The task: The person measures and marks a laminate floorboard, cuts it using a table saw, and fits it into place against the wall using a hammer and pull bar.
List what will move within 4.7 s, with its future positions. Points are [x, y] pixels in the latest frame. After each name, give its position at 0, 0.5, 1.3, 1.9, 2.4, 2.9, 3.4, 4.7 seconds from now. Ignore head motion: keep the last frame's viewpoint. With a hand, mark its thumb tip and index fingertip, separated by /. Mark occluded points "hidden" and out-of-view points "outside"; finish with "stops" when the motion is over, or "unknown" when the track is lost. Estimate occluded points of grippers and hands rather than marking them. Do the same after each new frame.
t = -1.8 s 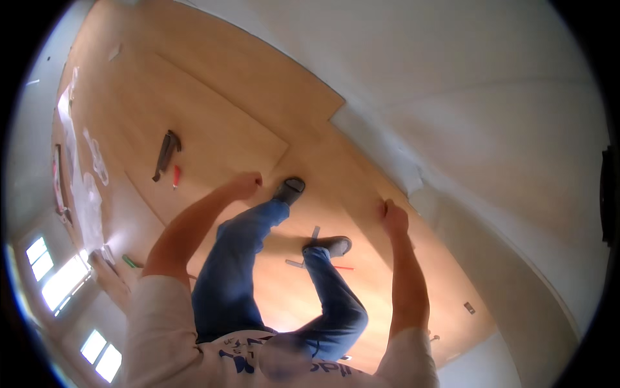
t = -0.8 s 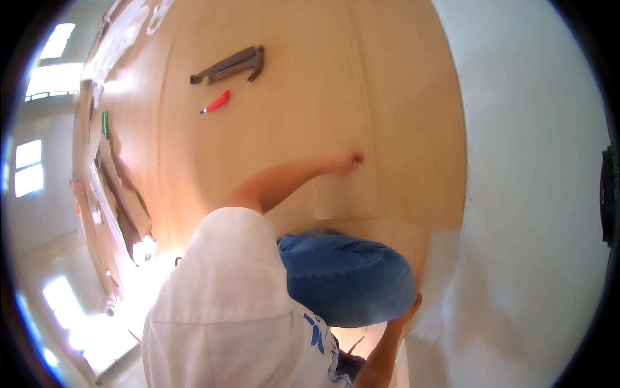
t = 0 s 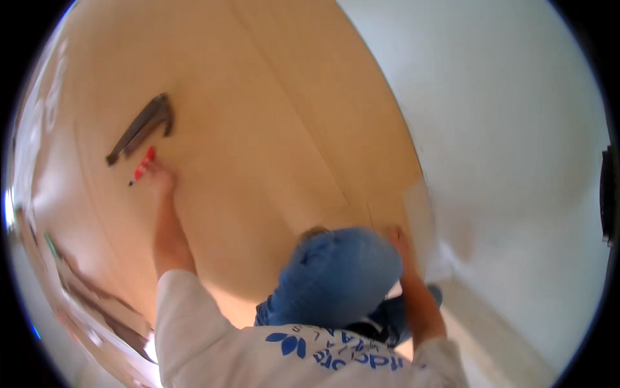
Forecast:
light wood laminate floorboard: [388, 224] [372, 234] [362, 201] [371, 193] [373, 193] [372, 195] [370, 200] [376, 206]
red utility knife: [143, 166] [159, 169] stops
left hand: [164, 171]/[147, 159] [185, 183]/[180, 173] [332, 145]/[334, 141] [349, 149]/[348, 145] [356, 155]/[355, 151] [354, 156]/[354, 152] [344, 150]/[343, 147] [352, 163]/[354, 156]
right hand: [383, 245]/[394, 227] [362, 253]/[382, 235] [358, 216]/[376, 198] [366, 217]/[387, 199] [370, 223]/[392, 204] [370, 224]/[391, 205] [366, 218]/[386, 203] [366, 246]/[381, 251]

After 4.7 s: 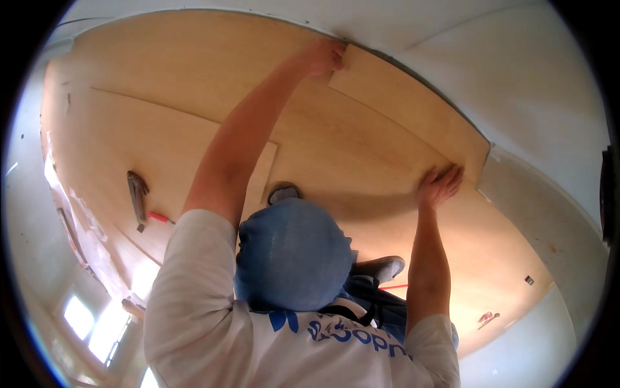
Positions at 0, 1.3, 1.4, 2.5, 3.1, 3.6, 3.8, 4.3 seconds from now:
light wood laminate floorboard: [417, 107] [420, 109] [420, 108] [437, 124] [429, 130] [440, 126] [432, 123] [427, 127]
left hand: [344, 69]/[341, 60] [332, 94]/[339, 80] [331, 93]/[339, 82] [321, 93]/[336, 82] [314, 92]/[329, 80] [335, 112]/[345, 94] [343, 128]/[352, 106] [341, 130]/[351, 107]
right hand: [435, 168]/[458, 166] [447, 152]/[443, 144] [447, 152]/[444, 144] [427, 145]/[420, 148] [412, 139]/[405, 147] [422, 144]/[416, 153] [426, 145]/[420, 157] [453, 167]/[445, 176]

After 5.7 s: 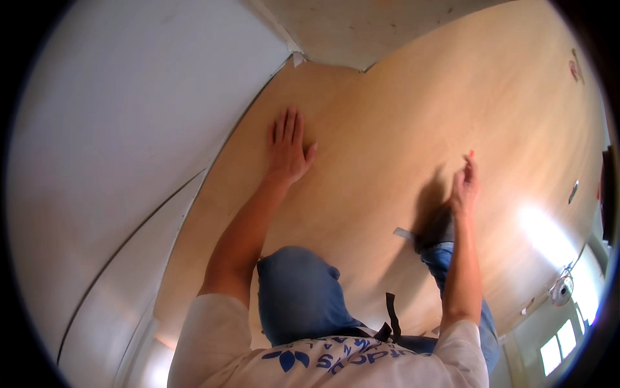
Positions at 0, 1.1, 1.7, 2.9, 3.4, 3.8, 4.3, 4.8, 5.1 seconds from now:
red carpenter pencil: hidden [335, 93] [338, 94] [384, 108] [384, 107] [385, 105] [399, 124] [362, 105] [366, 94]
right hand: [460, 168]/[465, 155] [323, 84]/[326, 77] [328, 85]/[332, 80] [373, 91]/[374, 93] [374, 90]/[375, 93] [374, 88]/[375, 92] [386, 106]/[379, 109] [345, 102]/[344, 102] [348, 90]/[345, 85]

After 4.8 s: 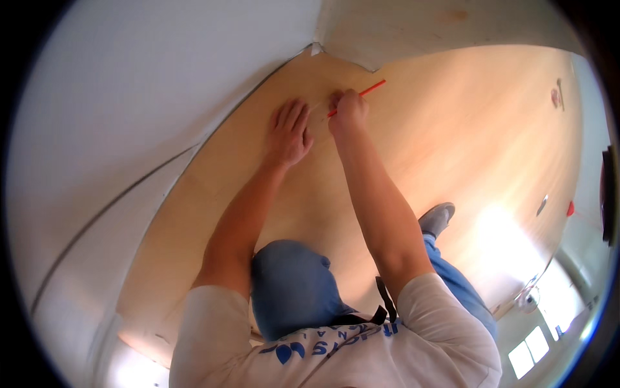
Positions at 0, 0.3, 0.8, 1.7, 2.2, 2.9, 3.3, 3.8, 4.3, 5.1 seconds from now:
light wood laminate floorboard: [263, 120] [273, 113] [278, 110] [254, 185] [254, 178] [253, 188] stops
red carpenter pencil: [358, 96] [362, 87] [374, 97] [396, 225] [341, 181] [366, 191] [366, 192] [367, 190] [368, 191] [373, 179]
metal try square: hidden hidden hidden [393, 240] [351, 201] [337, 173] stops
left hand: [305, 130]/[306, 106] [293, 161]/[293, 141] [205, 176]/[201, 169] [252, 191]/[238, 171] [292, 193]/[292, 162] [309, 184]/[319, 165] stops
right hand: [343, 91]/[342, 91] [346, 81]/[344, 77] [361, 81]/[357, 84] [396, 232]/[402, 223] [341, 194]/[349, 175] [362, 199]/[366, 186] [362, 198]/[365, 187] [366, 195]/[367, 184] [365, 196]/[367, 185] [366, 176]/[363, 170]

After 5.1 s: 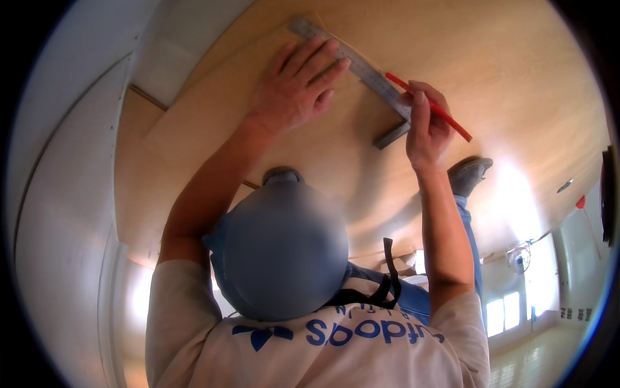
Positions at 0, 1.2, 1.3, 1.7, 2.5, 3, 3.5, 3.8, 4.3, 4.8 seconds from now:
light wood laminate floorboard: [242, 95] [237, 90] [236, 90] [241, 89] [378, 371] [553, 344] hidden [587, 264] [590, 260] [583, 245]
red carpenter pencil: [430, 106] [448, 133] [466, 136] [468, 121] [468, 121] [468, 121] hidden hidden hidden hidden
metal try square: [372, 79] [412, 99] [429, 103] [428, 120] [428, 120] hidden hidden hidden hidden hidden
left hand: [324, 88]/[345, 64] [277, 119]/[260, 76] [250, 127]/[226, 83] [231, 136]/[207, 91] outside [528, 366]/[529, 352] unknown
right hand: [419, 96]/[414, 85] [435, 134]/[443, 121] [452, 135]/[462, 119] [512, 216]/[515, 190] [435, 299]/[429, 292] [524, 316]/[525, 311] [481, 320]/[477, 315] [511, 294]/[508, 289] [537, 282]/[536, 280] [535, 266]/[533, 265]

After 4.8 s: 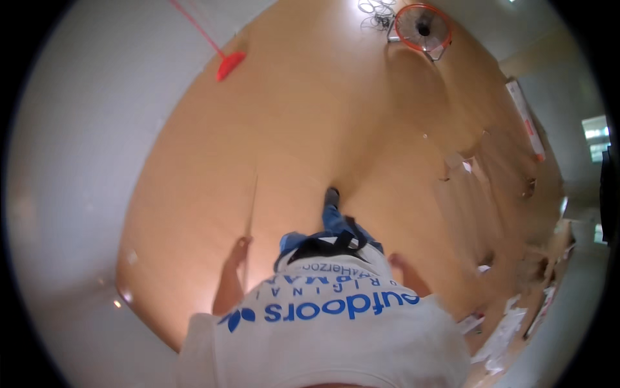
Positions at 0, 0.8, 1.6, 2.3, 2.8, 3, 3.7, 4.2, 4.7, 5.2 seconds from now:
light wood laminate floorboard: [249, 231] [262, 63] outside outside outside outside outside outside outside outside
left hand: [244, 248]/[238, 248] [258, 66]/[253, 74] outside outside outside outside outside outside outside outside
right hand: [382, 259]/[382, 260] [367, 123]/[367, 126] [359, 9]/[359, 12] outside outside outside outside outside outside outside

